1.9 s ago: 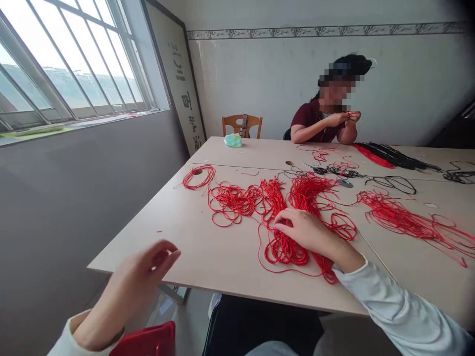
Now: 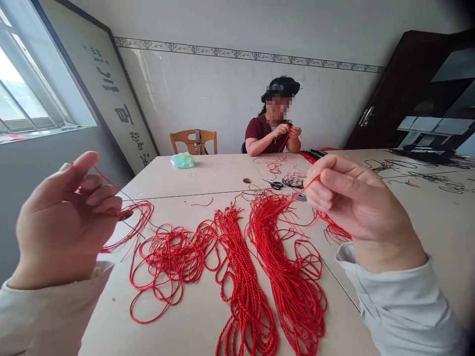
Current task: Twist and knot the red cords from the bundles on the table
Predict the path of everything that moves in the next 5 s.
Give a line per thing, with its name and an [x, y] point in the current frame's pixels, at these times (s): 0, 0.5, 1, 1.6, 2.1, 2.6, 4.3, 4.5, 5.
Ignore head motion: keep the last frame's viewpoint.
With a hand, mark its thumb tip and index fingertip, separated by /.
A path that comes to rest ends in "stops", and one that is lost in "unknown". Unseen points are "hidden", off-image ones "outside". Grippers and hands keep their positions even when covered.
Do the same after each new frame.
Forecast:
thin red string: [141, 220] [186, 314] stops
red braided cord: hidden hidden hidden [252, 260] [258, 235] [315, 185] [178, 226] [183, 229] [219, 243]
left hand: [87, 169]/[106, 159] [190, 207]/[200, 211] [208, 232]/[208, 236] [213, 225]/[216, 222] [248, 237]/[250, 239] [240, 234]/[237, 254] unknown
right hand: [320, 173]/[318, 179] [258, 216]/[256, 219] [265, 205]/[263, 207] [247, 238]/[245, 240] [259, 191]/[257, 198] [418, 133]/[423, 131] [310, 166]/[307, 167] [265, 214]/[259, 215] [233, 237]/[224, 241]

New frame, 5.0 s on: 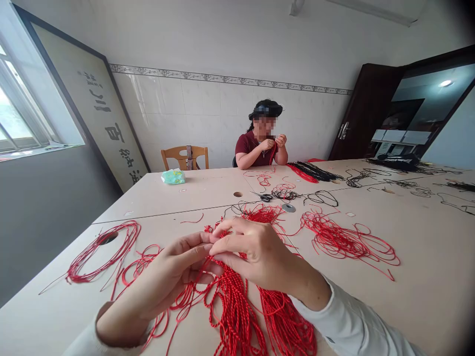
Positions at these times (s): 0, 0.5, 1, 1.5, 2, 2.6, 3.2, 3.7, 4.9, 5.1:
thin red string: [175, 330] [175, 330] [175, 330] [175, 330] [175, 330] [175, 330] outside outside [226, 202] [178, 234]
red braided cord: [204, 262] [214, 254] [222, 242] [225, 238] [226, 232] [224, 261] [130, 250] [136, 247] [141, 258] [166, 260]
left hand: [214, 249]/[219, 242] [216, 256]/[222, 240] [212, 255]/[217, 239] [213, 246]/[220, 252] [214, 253]/[213, 259] [229, 263]/[236, 270] [105, 196]/[106, 194] [130, 203]/[132, 202] [146, 217]/[146, 217] [177, 228]/[180, 233]
right hand: [218, 255]/[209, 260] [232, 253]/[227, 246] [254, 216]/[252, 217] [267, 200]/[265, 196] [267, 198]/[266, 195] [232, 238]/[229, 239] [224, 299]/[219, 311] [216, 284]/[210, 294] [327, 172]/[334, 179] [277, 184]/[279, 177]

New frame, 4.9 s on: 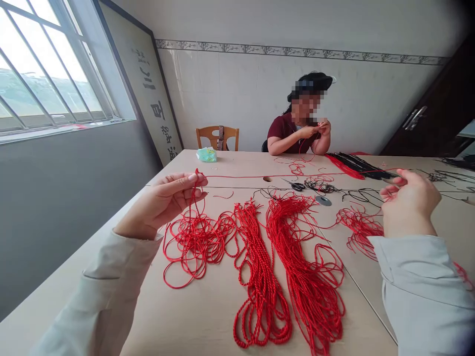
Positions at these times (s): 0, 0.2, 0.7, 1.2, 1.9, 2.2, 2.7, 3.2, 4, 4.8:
thin red string: [275, 176] [228, 198] [248, 205] [257, 194] [253, 190] [244, 203] [239, 213] [248, 202] [246, 204] [244, 207]
red braided cord: [194, 213] [214, 219] [230, 224] [232, 231] [230, 223] [234, 221] [231, 220] [236, 219] [235, 222] [235, 224]
left hand: [198, 180]/[200, 180] [224, 194]/[225, 199] [245, 207]/[247, 214] [249, 218]/[247, 223] [239, 201]/[238, 208] [243, 199]/[242, 204] [241, 197]/[240, 204] [247, 207]/[243, 215] [247, 207]/[244, 215] [245, 204]/[243, 212]
right hand: [394, 163]/[404, 171] [325, 168]/[330, 161] [254, 208]/[253, 214] [272, 190]/[273, 197] [275, 187]/[272, 187] [246, 210]/[240, 208] [242, 220]/[241, 229] [257, 205]/[248, 203] [250, 207]/[247, 208] [244, 216]/[239, 220]

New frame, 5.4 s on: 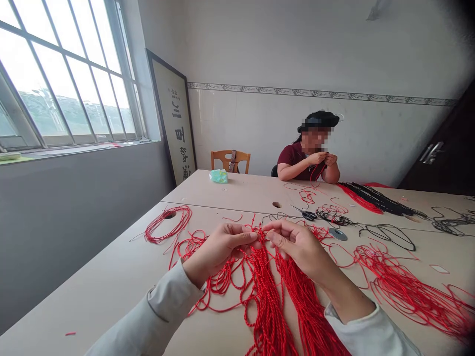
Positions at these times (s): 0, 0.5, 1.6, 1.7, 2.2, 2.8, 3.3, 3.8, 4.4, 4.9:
thin red string: [261, 232] [258, 233] [261, 237] [259, 235] [261, 235] [263, 234] [255, 233] [256, 234] [243, 219] [261, 231]
red braided cord: [249, 249] [244, 252] [248, 258] [246, 253] [250, 257] [249, 255] [244, 250] [244, 250] [232, 229] [247, 248]
left hand: [260, 235]/[258, 244] [257, 231]/[255, 236] [262, 238]/[261, 248] [258, 232]/[259, 239] [263, 238]/[264, 245] [262, 237]/[260, 246] [256, 227]/[252, 235] [257, 226]/[250, 234] [231, 203]/[233, 212] [258, 226]/[257, 236]
right hand: [268, 233]/[264, 232] [262, 234]/[259, 231] [263, 232]/[261, 240] [263, 234]/[258, 236] [265, 232]/[259, 236] [268, 227]/[266, 233] [257, 240]/[251, 237] [258, 238]/[255, 236] [276, 271]/[268, 276] [263, 239]/[267, 241]

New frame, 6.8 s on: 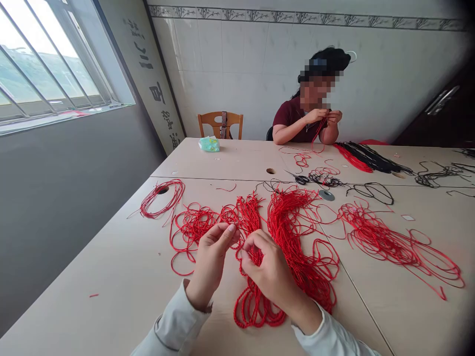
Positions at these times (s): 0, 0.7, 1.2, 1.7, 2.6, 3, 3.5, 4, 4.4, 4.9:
thin red string: [239, 245] [245, 260] [237, 252] [237, 252] [256, 238] [251, 238] [253, 240] [251, 233] [254, 236] [256, 238]
red braided cord: [233, 247] [244, 263] [238, 260] [238, 262] [249, 257] [246, 254] [246, 255] [243, 249] [247, 254] [249, 255]
left hand: [236, 228]/[235, 232] [245, 237]/[245, 244] [237, 228]/[236, 236] [236, 229]/[235, 235] [256, 244]/[257, 251] [252, 237]/[252, 244] [254, 240]/[255, 250] [250, 235]/[251, 238] [255, 238]/[256, 248] [257, 240]/[262, 247]
right hand: [246, 252]/[246, 256] [231, 255]/[229, 256] [231, 256]/[233, 262] [238, 257]/[231, 254] [260, 233]/[256, 235] [259, 239]/[254, 236] [257, 240]/[254, 241] [258, 235]/[249, 230] [262, 231]/[249, 229] [262, 230]/[251, 234]

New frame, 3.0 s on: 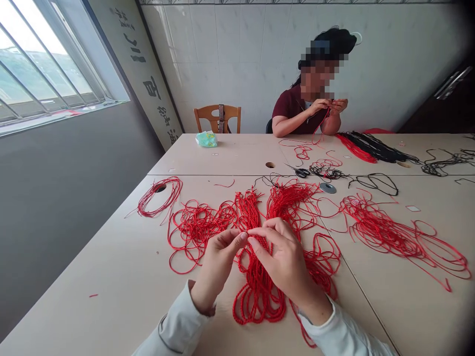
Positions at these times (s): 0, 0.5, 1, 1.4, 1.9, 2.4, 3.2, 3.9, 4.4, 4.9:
thin red string: [247, 235] [248, 237] [247, 230] [249, 234] [252, 235] [252, 232] [254, 233] [256, 235] [239, 220] [248, 198]
red braided cord: [241, 252] [242, 253] [238, 247] [242, 252] [245, 253] [245, 249] [256, 247] [262, 244] [299, 215] [274, 205]
left hand: [248, 235]/[249, 241] [249, 237]/[251, 247] [245, 232]/[247, 236] [251, 236]/[252, 246] [253, 237]/[258, 245] [249, 235]/[251, 248] [252, 245]/[253, 238] [256, 241]/[259, 246] unknown
right hand: [254, 236]/[249, 233] [253, 238]/[250, 239] [253, 232]/[245, 228] [258, 228]/[245, 226] [258, 227]/[247, 231] [260, 224]/[250, 220] [258, 226]/[256, 234] [262, 221]/[260, 229] [297, 182]/[296, 190] [277, 175]/[273, 184]

